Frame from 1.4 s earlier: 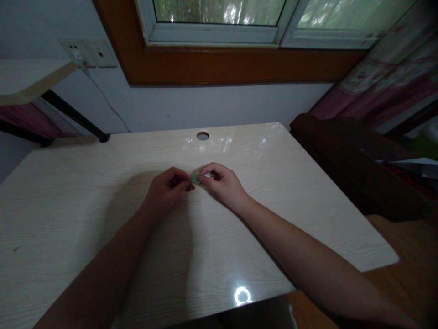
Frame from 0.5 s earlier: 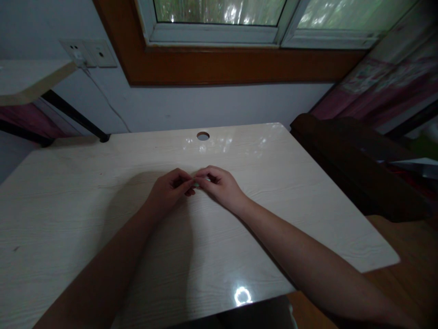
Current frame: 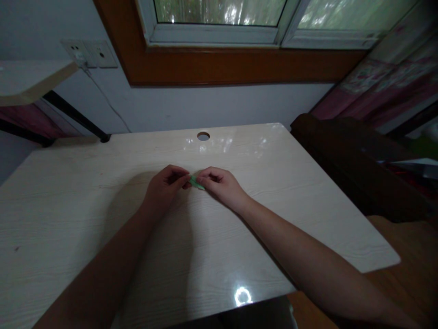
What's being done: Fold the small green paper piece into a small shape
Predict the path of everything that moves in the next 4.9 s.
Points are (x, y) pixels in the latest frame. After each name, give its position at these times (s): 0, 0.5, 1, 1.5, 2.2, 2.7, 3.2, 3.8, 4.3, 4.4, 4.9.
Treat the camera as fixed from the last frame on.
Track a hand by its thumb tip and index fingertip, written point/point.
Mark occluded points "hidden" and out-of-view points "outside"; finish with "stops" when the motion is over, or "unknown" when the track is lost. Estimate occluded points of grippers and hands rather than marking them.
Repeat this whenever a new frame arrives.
left hand: (192, 177)/(187, 175) (193, 179)/(188, 180) (192, 178)/(188, 180) (193, 180)/(191, 180) (193, 181)/(190, 184) (196, 184)/(193, 180) (195, 182)/(191, 182) (193, 179)/(193, 184) (190, 176)/(189, 176) stops

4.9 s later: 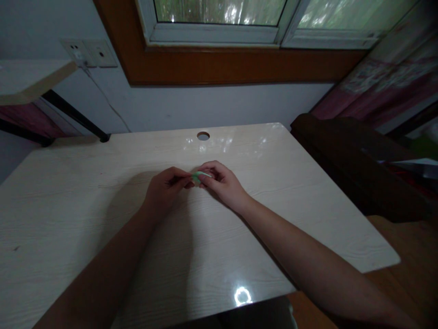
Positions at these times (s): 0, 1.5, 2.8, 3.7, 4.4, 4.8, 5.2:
left hand: (191, 179)/(189, 178) (193, 180)/(189, 177) (196, 184)/(193, 190) stops
right hand: (199, 177)/(199, 173) (197, 181)/(202, 175) (205, 169)/(209, 163) (202, 173)/(203, 166) (200, 176)/(200, 167) (199, 178)/(199, 167) (202, 175)/(200, 166)

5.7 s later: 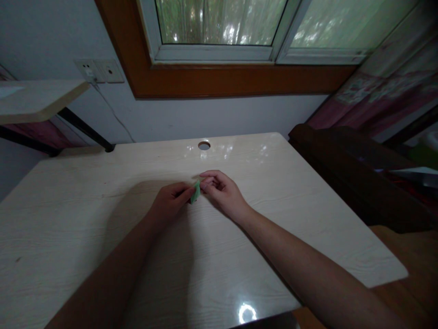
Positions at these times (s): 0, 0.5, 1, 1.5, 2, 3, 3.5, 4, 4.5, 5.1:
small green folded paper: (196, 192) (194, 189) (196, 184) (195, 184) (194, 184) (196, 186) (194, 186) (193, 186) (193, 184) (194, 183)
right hand: (202, 185)/(201, 178) (197, 190)/(197, 193) (200, 185)/(200, 192) (199, 186)/(200, 192) (199, 188)/(198, 191) (199, 187)/(199, 194) (198, 187)/(198, 195) (197, 186)/(197, 193) stops

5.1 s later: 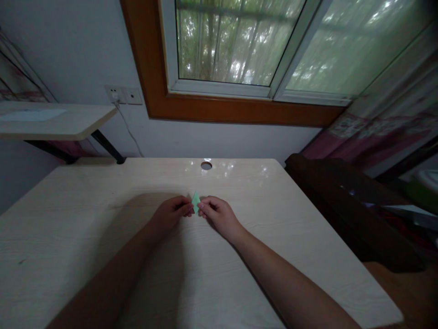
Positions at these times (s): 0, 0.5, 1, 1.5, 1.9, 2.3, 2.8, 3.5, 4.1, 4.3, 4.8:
left hand: (193, 206)/(192, 212) (193, 205)/(191, 212) (196, 211)/(194, 217) (197, 214)/(193, 221) (197, 214)/(192, 220) (198, 213)/(192, 216) (196, 213)/(191, 220) (195, 209)/(193, 213) (190, 204)/(190, 205) (190, 206)/(193, 204) (191, 204)/(191, 200)
right hand: (199, 205)/(199, 210) (198, 207)/(198, 212) (199, 206)/(200, 210) (197, 208)/(201, 214) (200, 204)/(201, 208) (204, 201)/(203, 204) (205, 200)/(203, 204) (203, 202)/(202, 205) stops

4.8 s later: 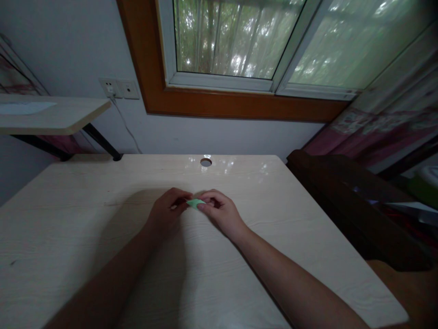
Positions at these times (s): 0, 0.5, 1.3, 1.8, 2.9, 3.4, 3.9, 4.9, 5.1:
right hand: (199, 205)/(199, 200) (200, 203)/(200, 201) (197, 205)/(200, 207) (197, 205)/(200, 207) (198, 207)/(198, 203) (196, 209)/(198, 205) (195, 210)/(198, 204) (194, 211)/(194, 209) (194, 212)/(195, 217)

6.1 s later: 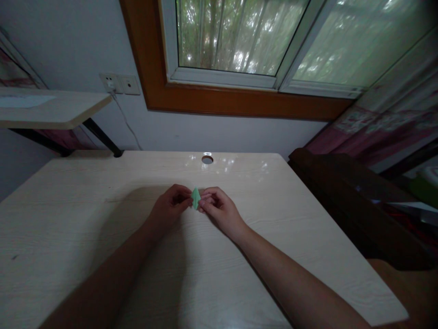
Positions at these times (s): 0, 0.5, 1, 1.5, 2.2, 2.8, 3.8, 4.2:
left hand: (193, 201)/(189, 197) (193, 204)/(191, 202) (194, 204)/(189, 200) (194, 204)/(190, 201) (194, 204)/(199, 201) (196, 205)/(194, 206) stops
right hand: (201, 203)/(202, 197) (202, 205)/(202, 203) (202, 204)/(201, 203) (200, 204)/(200, 199) (201, 203)/(200, 204) (199, 202)/(201, 206) stops

